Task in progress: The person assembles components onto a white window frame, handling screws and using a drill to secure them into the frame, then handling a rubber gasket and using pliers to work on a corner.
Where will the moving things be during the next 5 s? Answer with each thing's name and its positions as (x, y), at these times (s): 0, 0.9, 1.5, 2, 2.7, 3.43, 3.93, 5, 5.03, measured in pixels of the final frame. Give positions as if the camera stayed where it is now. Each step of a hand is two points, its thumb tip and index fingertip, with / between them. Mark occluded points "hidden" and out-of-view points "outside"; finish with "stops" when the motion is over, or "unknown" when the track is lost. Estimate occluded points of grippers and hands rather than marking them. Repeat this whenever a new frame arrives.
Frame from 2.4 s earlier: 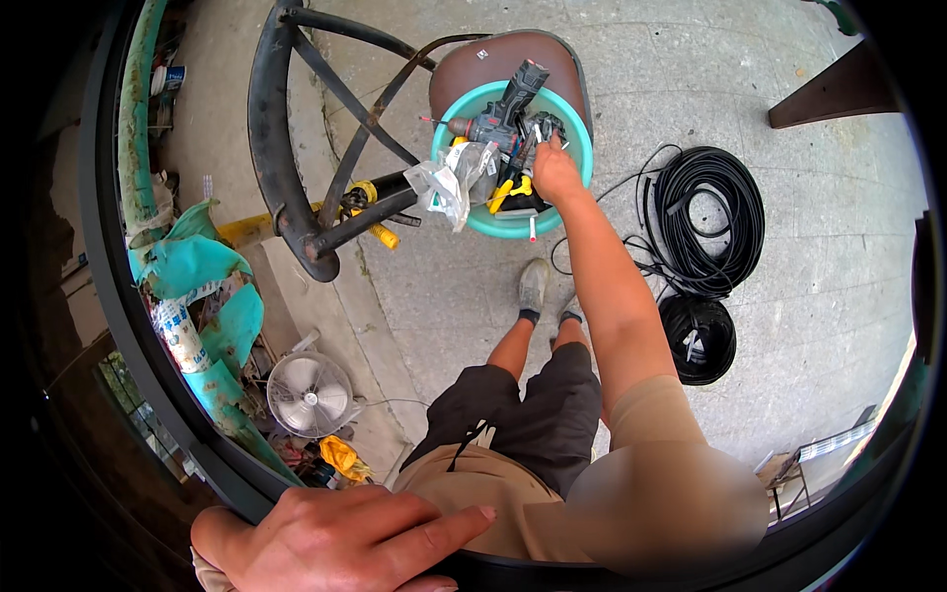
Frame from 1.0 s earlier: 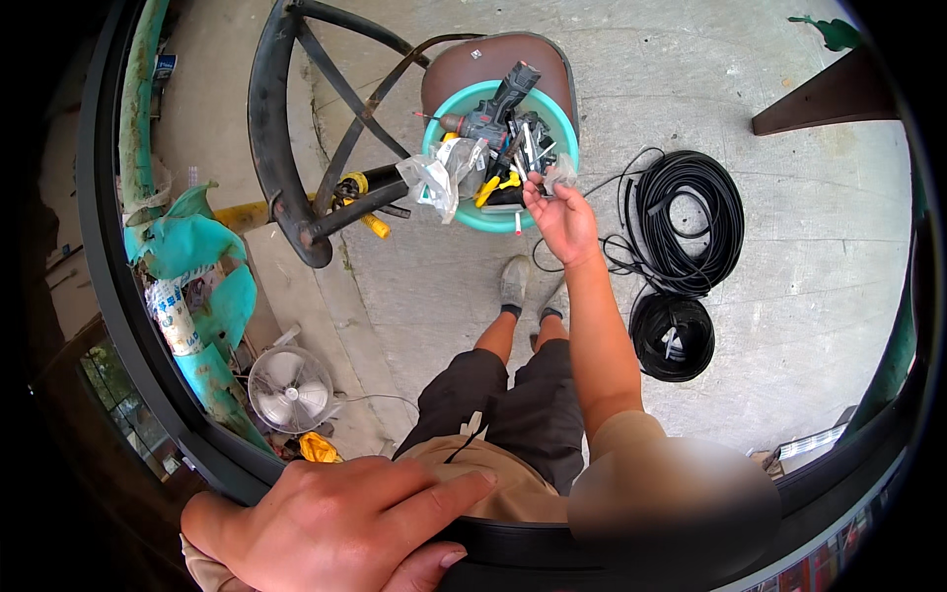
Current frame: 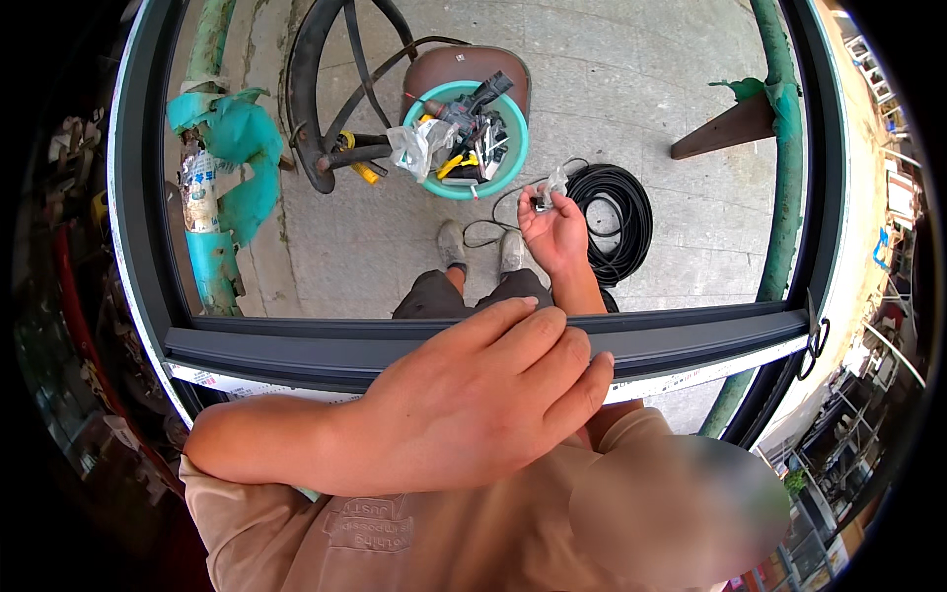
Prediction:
small clear plastic bag: (550, 188) (489, 276) (509, 269) (540, 228) (561, 220) (539, 234) (537, 243) hidden hidden
left hand: (554, 395)/(594, 367) (477, 253)/(508, 250) (492, 255)/(508, 252) (491, 241)/(510, 234) (498, 252)/(504, 241) (499, 226)/(530, 217) (495, 224)/(522, 220) (456, 323)/(462, 317) (455, 325)/(461, 320)
right hand: (553, 194)/(540, 189) (505, 286)/(498, 265) (516, 272)/(519, 258) (556, 223)/(544, 223) (585, 210)/(564, 212) (544, 232)/(553, 241) (540, 250)/(554, 253) (577, 185)/(584, 182) (567, 182)/(574, 179)

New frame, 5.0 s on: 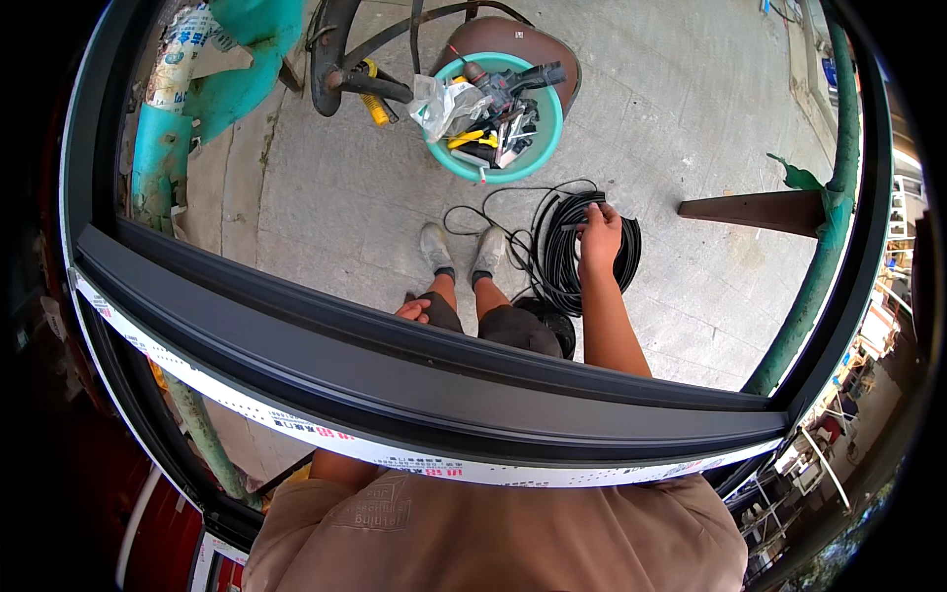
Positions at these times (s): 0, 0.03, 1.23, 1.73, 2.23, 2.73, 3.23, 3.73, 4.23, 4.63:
left hand: (414, 306)/(422, 302) (412, 308)/(420, 305) (431, 297)/(436, 299) (445, 283)/(446, 285) (452, 291)/(452, 292) (461, 296)/(462, 296) (467, 290)/(466, 288) (459, 286)/(459, 285) (453, 284)/(453, 284) (451, 286)/(451, 286)
right hand: (593, 205)/(598, 204) (583, 198)/(589, 197) (538, 154)/(551, 140) (548, 135)/(550, 126) (543, 130)/(541, 118) (539, 119)/(545, 113) (528, 122)/(537, 117) (517, 143)/(520, 126) (530, 131)/(528, 134) (529, 129)/(534, 126)

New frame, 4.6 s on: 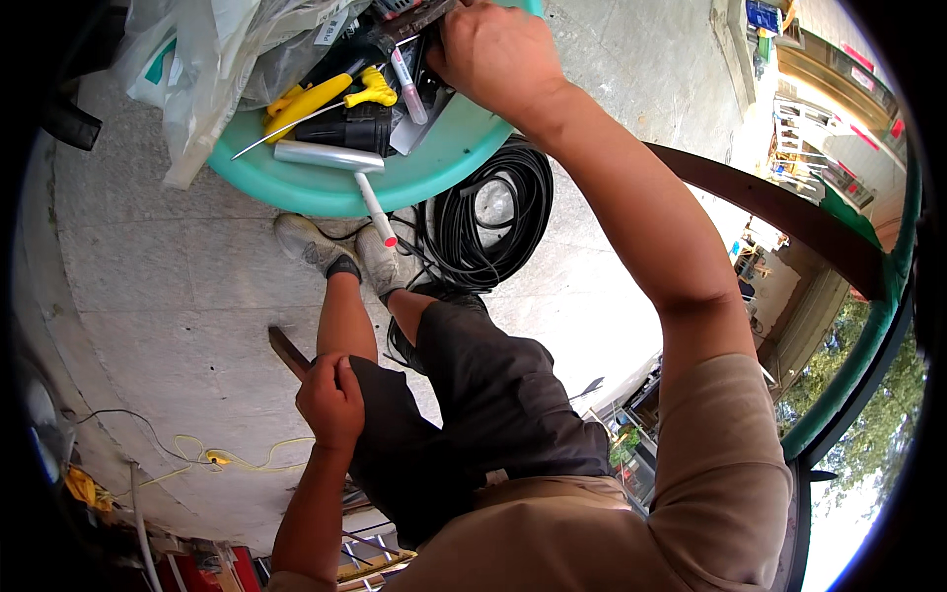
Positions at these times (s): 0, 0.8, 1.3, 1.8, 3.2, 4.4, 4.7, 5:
pink and white marker: (408, 86) (460, 52) (485, 24) (477, 27) hidden hidden hidden hidden
right hand: (453, 51)/(459, 45) (479, 111)/(485, 92) (425, 173)/(425, 152) (477, 93)/(483, 74) (455, 90)/(469, 81) (444, 90)/(440, 88) stops

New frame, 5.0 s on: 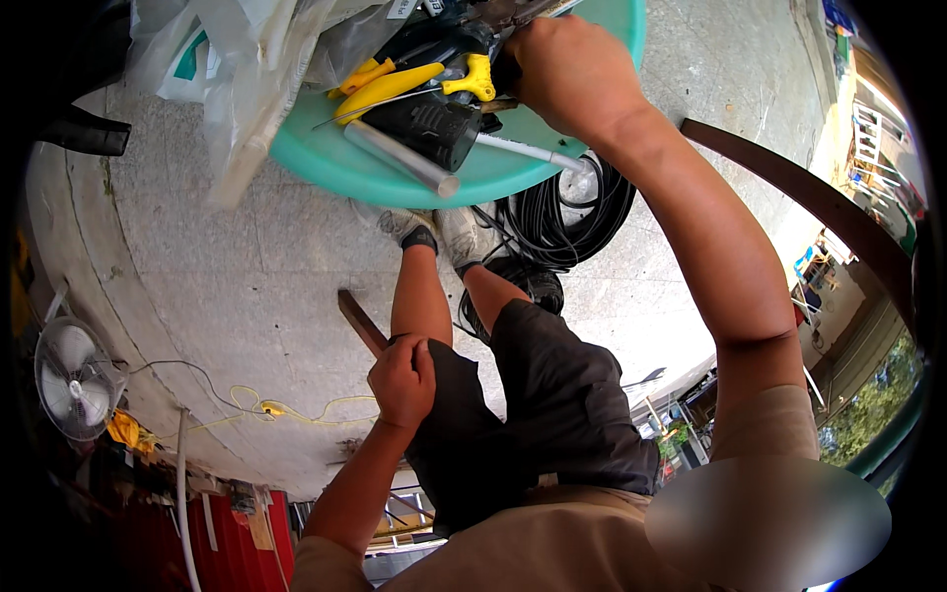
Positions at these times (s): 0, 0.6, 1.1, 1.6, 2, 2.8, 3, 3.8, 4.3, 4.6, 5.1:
gray and red cordless drill: outside outside outside outside outside outside outside outside (655, 94) (610, 167) (538, 224)
small black and silver window fittings: hidden hidden hidden (381, 347) (414, 342) hidden hidden hidden hidden hidden hidden
small silver screw: hidden hidden (466, 174) (390, 335) (418, 343) (456, 354) (464, 357) hidden hidden hidden hidden
left hand: (423, 344)/(420, 342) (430, 343)/(429, 341) (405, 322)/(414, 305) (356, 329)/(377, 296) (396, 311)/(407, 292) (442, 333)/(453, 330) (456, 350)/(462, 357) (448, 376)/(443, 375) (444, 368)/(439, 367) (447, 362)/(441, 361) (446, 354)/(437, 353)
right hand: (532, 72)/(532, 65) (556, 55)/(562, 57) (483, 195)/(487, 171) (407, 342)/(406, 332) (415, 325)/(415, 319) (445, 370)/(395, 306) (424, 312)/(382, 230) outside (610, 140)/(658, 91) (575, 217)/(602, 164) (527, 274)/(537, 221)

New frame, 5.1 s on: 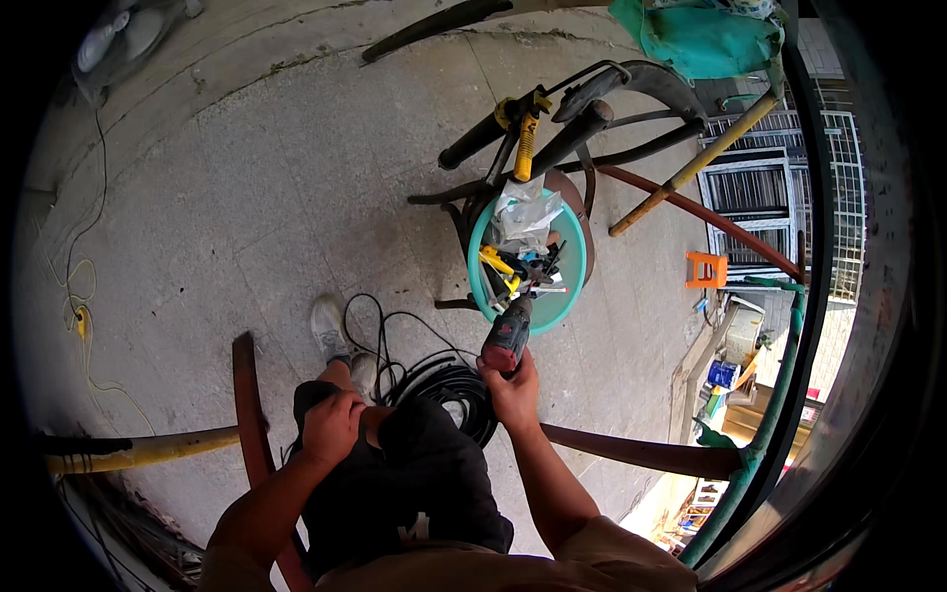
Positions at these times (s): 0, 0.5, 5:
gray and red cordless drill: (507, 336) (445, 335) (492, 474)
left hand: (363, 406)/(357, 402) (344, 399)/(338, 394) unknown
right hand: (482, 361)/(495, 347) (428, 372)/(445, 353) (474, 513)/(478, 496)

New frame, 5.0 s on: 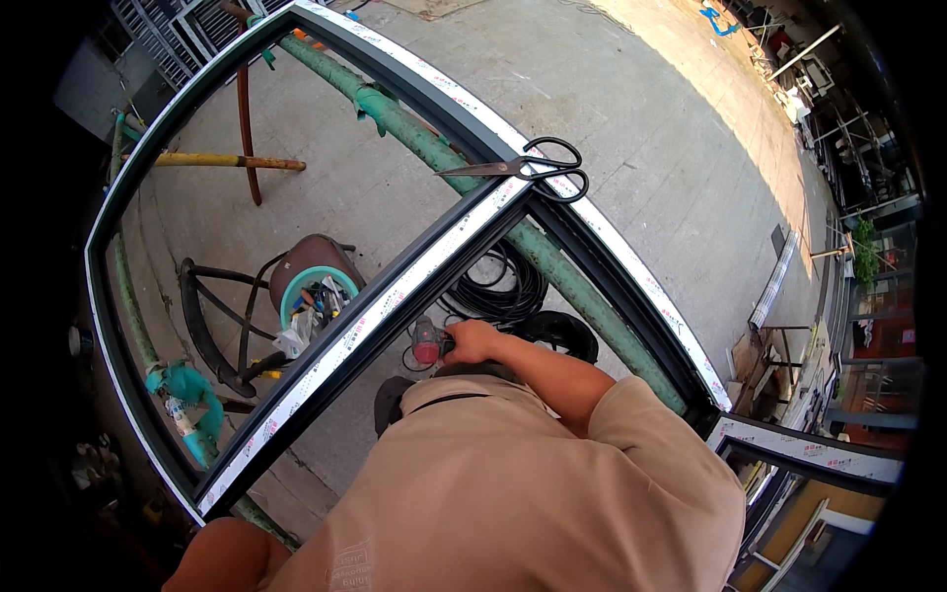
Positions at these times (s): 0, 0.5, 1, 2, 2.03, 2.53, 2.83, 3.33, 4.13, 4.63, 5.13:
gray and red cordless drill: (428, 342) (441, 358) (536, 398) (463, 380) (458, 381) (417, 372) (421, 373) (443, 379) (414, 403) (318, 430) (325, 445)
small black and silver window fittings: hidden (310, 408) (314, 393) (317, 407) (317, 407) (321, 406) (316, 413) (318, 418) (287, 455) (272, 485) (309, 523)
small silver screw: hidden hidden hidden (305, 387) (304, 386) (305, 386) (301, 390) (293, 391) (268, 409) (233, 454) (269, 513)
right hand: (442, 365)/(450, 342) (454, 385)/(462, 356) (524, 451)/(506, 406) (471, 446)/(426, 394) (465, 446)/(421, 395) (389, 430)/(369, 385) (397, 426)/(374, 386) (419, 428)/(398, 393) (405, 453)/(384, 427) (344, 473)/(310, 449) (363, 473)/(329, 472)

